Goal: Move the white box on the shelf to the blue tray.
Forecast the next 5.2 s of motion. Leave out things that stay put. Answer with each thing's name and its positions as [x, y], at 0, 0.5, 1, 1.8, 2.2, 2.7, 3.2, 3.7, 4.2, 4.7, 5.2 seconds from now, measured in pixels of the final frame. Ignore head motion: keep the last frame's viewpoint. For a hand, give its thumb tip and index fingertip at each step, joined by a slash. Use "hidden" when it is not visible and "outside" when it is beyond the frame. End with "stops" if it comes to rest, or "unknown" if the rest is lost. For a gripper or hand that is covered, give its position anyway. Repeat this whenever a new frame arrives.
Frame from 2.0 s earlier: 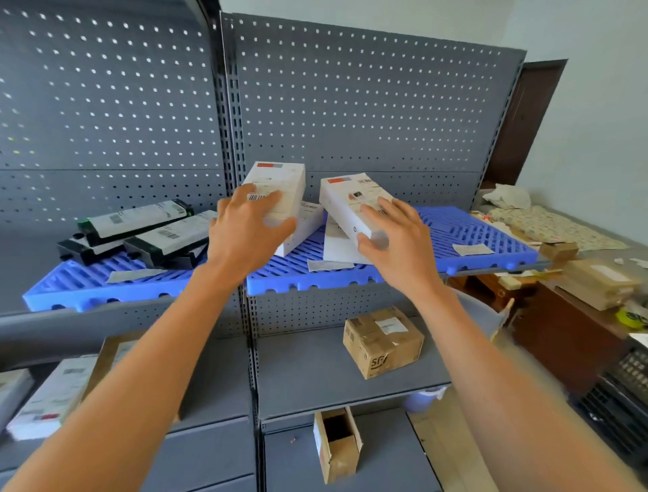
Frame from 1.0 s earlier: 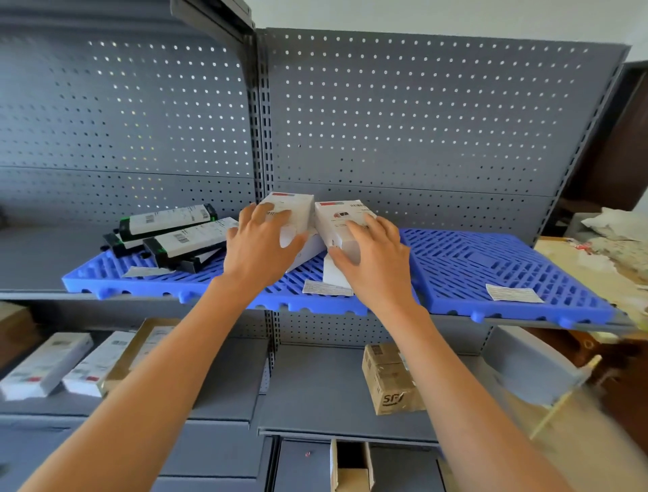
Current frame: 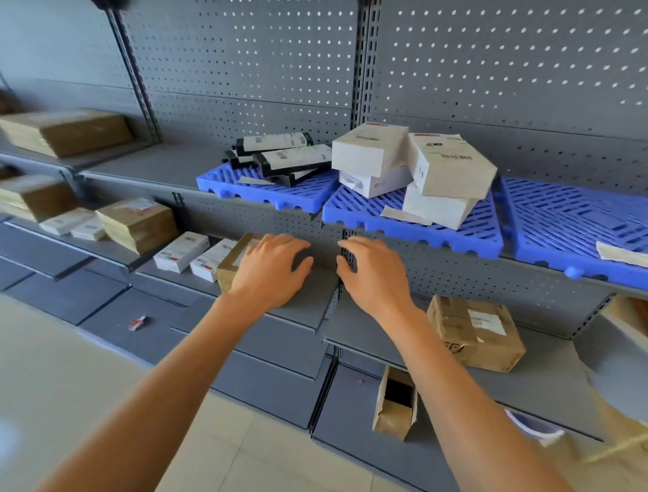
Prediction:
white barcode box with red stripe: [181, 251] [181, 251] [181, 251] [181, 251] [181, 251] [181, 251] [182, 251] [179, 254] [158, 256] [110, 265] [75, 291]
white barcode box with hang tab: [214, 259] [214, 259] [214, 259] [214, 259] [214, 259] [214, 259] [215, 258] [210, 264] [185, 265] [141, 277] [103, 342]
left hand: [311, 256]/[308, 241] [176, 284]/[177, 270] [79, 274]/[86, 264] [143, 260]/[148, 252] [155, 259]/[161, 249] [176, 261]/[182, 248] [176, 268]/[180, 254] [167, 274]/[175, 260] [143, 276]/[154, 262] [88, 294]/[105, 275] [47, 334]/[71, 306]
right hand: [340, 256]/[340, 241] [211, 283]/[215, 276] [116, 275]/[126, 261] [173, 265]/[183, 255] [180, 270]/[192, 260] [188, 270]/[204, 253] [187, 271]/[203, 263] [186, 279]/[197, 269] [163, 280]/[176, 269] [116, 297]/[129, 283] [62, 369]/[90, 352]

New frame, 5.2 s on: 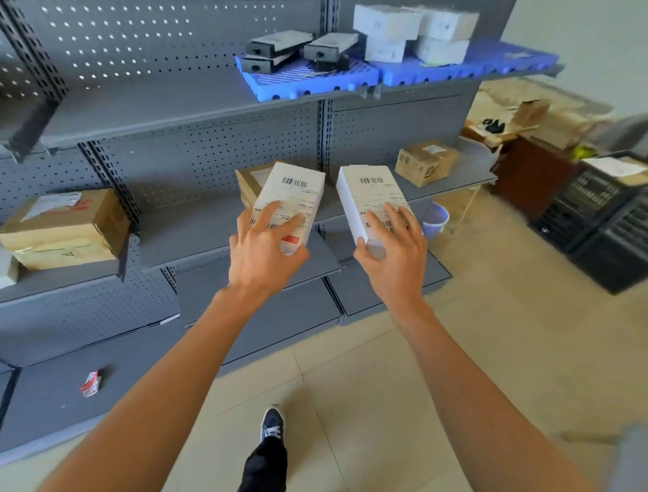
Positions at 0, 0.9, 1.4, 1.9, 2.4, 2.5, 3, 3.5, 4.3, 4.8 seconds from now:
white barcode box with red stripe: [289, 205] [422, 87] [425, 10] outside outside outside outside outside stops
white barcode box with hang tab: [373, 205] [497, 102] [494, 25] outside outside outside outside outside outside hidden
left hand: [301, 247]/[297, 217] [427, 124]/[428, 97] [434, 39]/[428, 17] outside outside outside outside [404, 12]/[403, 3] [391, 127]/[381, 120] [263, 163]/[250, 157]
right hand: [364, 238]/[371, 215] [485, 127]/[498, 109] [480, 46]/[493, 28] [476, 10]/outside [451, 1]/outside outside [439, 4]/outside [442, 29]/[452, 7] [410, 129]/[403, 124] [289, 157]/[280, 150]

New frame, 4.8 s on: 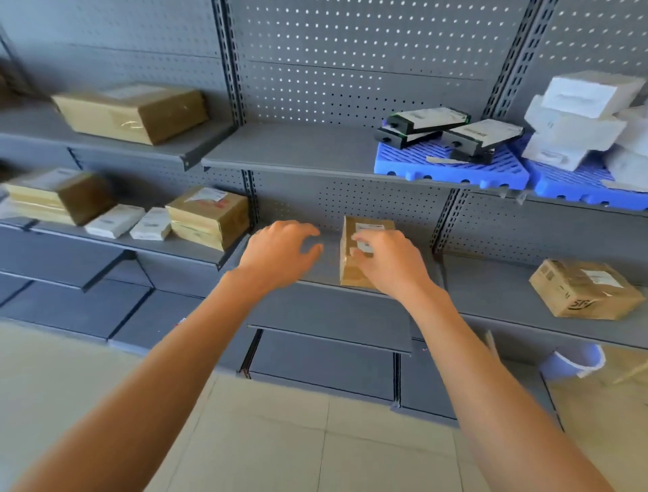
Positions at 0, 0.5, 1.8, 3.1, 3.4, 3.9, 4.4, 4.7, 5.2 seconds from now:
flat white box with shipping label: [114, 220] [114, 220] [114, 220] [114, 220] [112, 223] [106, 230] [84, 242] [68, 245] [78, 263]
flat white box with shipping label: [152, 223] [152, 223] [152, 223] [152, 223] [149, 228] [144, 238] [129, 252] [113, 253] [125, 302]
left hand: [322, 244]/[318, 231] [125, 229]/[128, 219] [81, 204]/[83, 199] [114, 234]/[115, 220] [109, 239]/[112, 225] [97, 248]/[105, 233] [68, 262]/[84, 249] [47, 272]/[65, 253] [38, 302]/[77, 271]
right hand: [355, 245]/[353, 233] [168, 229]/[172, 222] [119, 213]/[122, 206] [129, 237]/[141, 228] [125, 244]/[137, 234] [120, 255]/[132, 243] [103, 268]/[118, 255] [82, 271]/[97, 257] [75, 324]/[96, 308]

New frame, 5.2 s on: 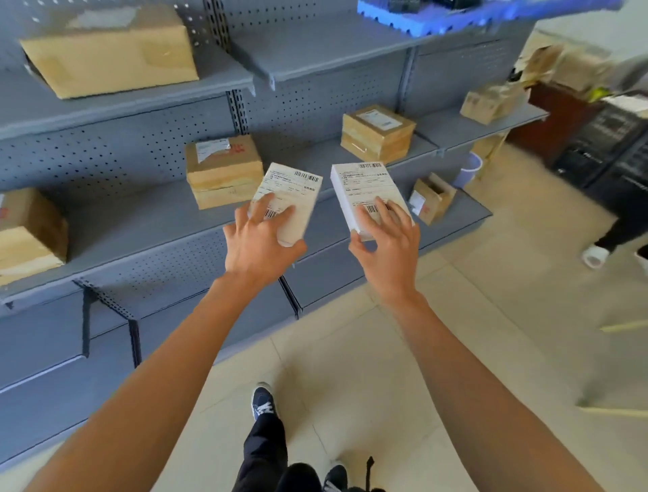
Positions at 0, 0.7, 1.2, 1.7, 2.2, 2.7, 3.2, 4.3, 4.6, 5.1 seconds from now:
flat white box with shipping label: [287, 202] [468, 197] [472, 140] [535, 103] [577, 77] [601, 27] outside outside outside outside
flat white box with shipping label: [370, 198] [550, 222] [545, 167] [595, 135] [625, 103] [644, 59] outside outside outside outside
left hand: [301, 242]/[292, 209] [467, 236]/[465, 203] [466, 173]/[470, 147] [535, 130]/[532, 110] [582, 100]/[574, 84] [605, 48]/[599, 33] [635, 6]/outside outside outside outside
right hand: [356, 232]/[363, 209] [528, 245]/[551, 228] [520, 180]/[542, 164] [582, 139]/[600, 125] [623, 104]/[636, 91] [637, 57]/outside outside outside outside outside

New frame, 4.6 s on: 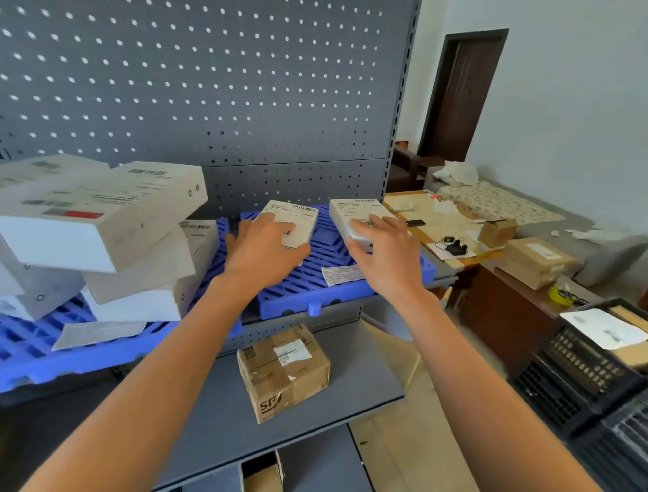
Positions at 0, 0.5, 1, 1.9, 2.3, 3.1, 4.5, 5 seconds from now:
flat white box with shipping label: [362, 221] [344, 226] [336, 216] [336, 216] hidden hidden hidden hidden
left hand: [309, 244]/[290, 221] [310, 241]/[296, 227] [312, 274]/[301, 260] outside unknown
right hand: [351, 238]/[355, 218] [348, 249]/[352, 224] [349, 273]/[345, 252] outside unknown

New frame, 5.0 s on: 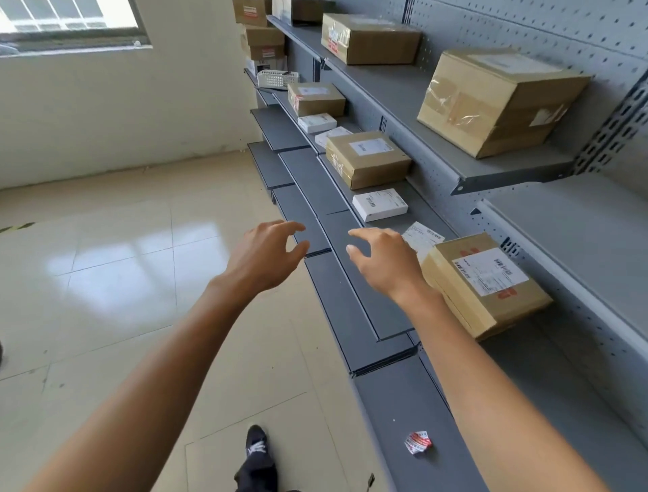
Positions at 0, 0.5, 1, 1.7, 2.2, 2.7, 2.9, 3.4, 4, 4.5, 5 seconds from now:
flat white box with shipping label: [380, 205] [380, 205] [380, 205] [380, 205] [379, 205] [372, 209] [368, 208] [346, 224] [278, 299] [343, 445] outside
flat white box with shipping label: [422, 240] [422, 240] [422, 240] [422, 240] [406, 238] [395, 239] [390, 237] [352, 264] [202, 408] outside outside
left hand: [307, 237]/[303, 224] [285, 185]/[288, 178] [344, 197]/[349, 191] [373, 214]/[383, 202] [364, 218]/[376, 207] [350, 219]/[365, 211] [347, 216]/[359, 211] [317, 231]/[328, 227] [235, 297]/[261, 300] [287, 419]/[326, 434] outside
right hand: [352, 245]/[352, 229] [329, 204]/[335, 196] [375, 221]/[382, 218] [393, 250]/[404, 247] [379, 246]/[395, 244] [369, 246]/[384, 244] [367, 243]/[381, 242] [326, 265]/[343, 267] [188, 374]/[203, 401] outside outside

